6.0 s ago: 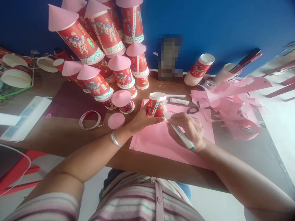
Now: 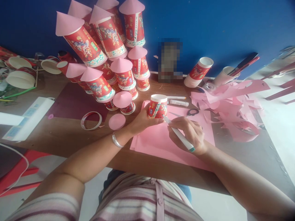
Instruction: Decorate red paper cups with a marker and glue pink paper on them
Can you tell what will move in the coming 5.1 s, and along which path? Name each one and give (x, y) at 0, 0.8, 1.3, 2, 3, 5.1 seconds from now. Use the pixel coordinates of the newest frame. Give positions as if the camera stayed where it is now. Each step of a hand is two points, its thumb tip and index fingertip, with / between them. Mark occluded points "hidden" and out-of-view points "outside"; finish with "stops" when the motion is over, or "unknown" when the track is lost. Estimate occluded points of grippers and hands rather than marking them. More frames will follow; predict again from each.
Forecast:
white pen-shaped tool with teal end: (180, 135) (178, 135) (182, 128) (176, 124) (175, 119) (179, 118)
right hand: (171, 124)/(168, 126) (170, 125)/(167, 126) (175, 123)/(167, 121) (167, 123)/(164, 120) (166, 120)/(165, 112) (166, 119)/(169, 109)

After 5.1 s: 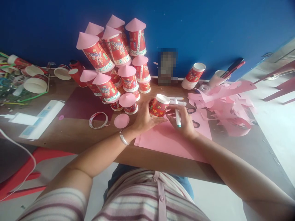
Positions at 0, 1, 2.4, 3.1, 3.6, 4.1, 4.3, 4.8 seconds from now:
white pen-shaped tool with teal end: (177, 115) (178, 112) (187, 97) (191, 84) (192, 87) (187, 93) (186, 96) (184, 97)
right hand: (166, 116)/(169, 108) (164, 120)/(170, 106) (187, 95)/(187, 97) (194, 84)/(188, 85) (195, 85)/(191, 86) (188, 92)/(190, 93) (186, 95)/(187, 96) (186, 95)/(186, 96)

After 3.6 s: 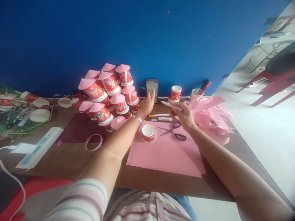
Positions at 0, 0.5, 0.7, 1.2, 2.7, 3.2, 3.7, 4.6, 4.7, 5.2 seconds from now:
white pen-shaped tool with teal end: (171, 106) (174, 116) (175, 118) (172, 119) (173, 118) (166, 124) (161, 125) (154, 118) stops
white glue tube: (165, 119) (165, 119) (165, 119) (165, 119) (165, 119) (165, 119) (165, 119) (165, 119) (162, 115) (153, 115)
left hand: (148, 101)/(153, 91) (153, 118)/(155, 115) (151, 119)/(153, 119) (153, 118)/(155, 117) (160, 116)/(155, 114) (155, 114)/(155, 113) (143, 124)/(145, 123) (125, 143)/(129, 137) (129, 140)/(133, 135) (154, 115)/(157, 109)
right hand: (171, 106)/(171, 105) (169, 111)/(172, 111) (168, 113)/(170, 114) (168, 113)/(170, 113) (170, 111)/(171, 116) (168, 120)/(165, 121) (169, 121)/(166, 118) (167, 114)/(168, 115) (167, 114)/(167, 115) (161, 114)/(161, 112)

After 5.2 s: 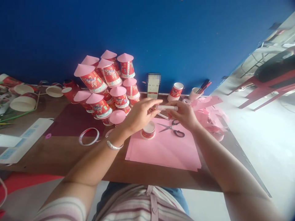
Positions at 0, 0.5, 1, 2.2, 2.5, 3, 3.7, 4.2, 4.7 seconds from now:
white glue tube: (169, 108) (176, 107) (176, 106) (157, 113) (148, 115) (148, 117) (146, 117) (146, 117) (151, 115)
small translucent glue cap: (159, 107) (158, 110) (150, 107) (155, 115) (154, 116) (155, 118) (153, 118) (153, 118) (146, 114)
left hand: (158, 110)/(162, 104) (162, 111)/(162, 108) (150, 107)/(153, 107) (159, 117)/(160, 113) (157, 118)/(158, 115) (158, 120)/(159, 116) (156, 119)/(157, 117) (157, 119)/(158, 116) (154, 136)/(149, 118)
right hand: (165, 109)/(164, 108) (167, 113)/(164, 111) (173, 106)/(173, 107) (169, 113)/(167, 120) (167, 114)/(165, 113) (167, 112)/(169, 123) (166, 115)/(164, 116) (164, 117)/(161, 116) (160, 116)/(163, 113)

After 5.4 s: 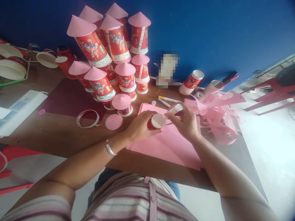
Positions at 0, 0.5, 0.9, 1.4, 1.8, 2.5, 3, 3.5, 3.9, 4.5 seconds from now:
white glue tube: (175, 110) (179, 111) (176, 114) (174, 112) (179, 113) (177, 116) (176, 115) (176, 119) (174, 123) (174, 129)
right hand: (163, 112)/(169, 113) (167, 112)/(173, 114) (166, 114)/(172, 115) (165, 113)/(170, 114) (166, 114)/(172, 114) (166, 116)/(171, 117) (166, 115)/(171, 116) (166, 119)/(171, 120) (164, 121)/(167, 122) (163, 126)/(165, 126)

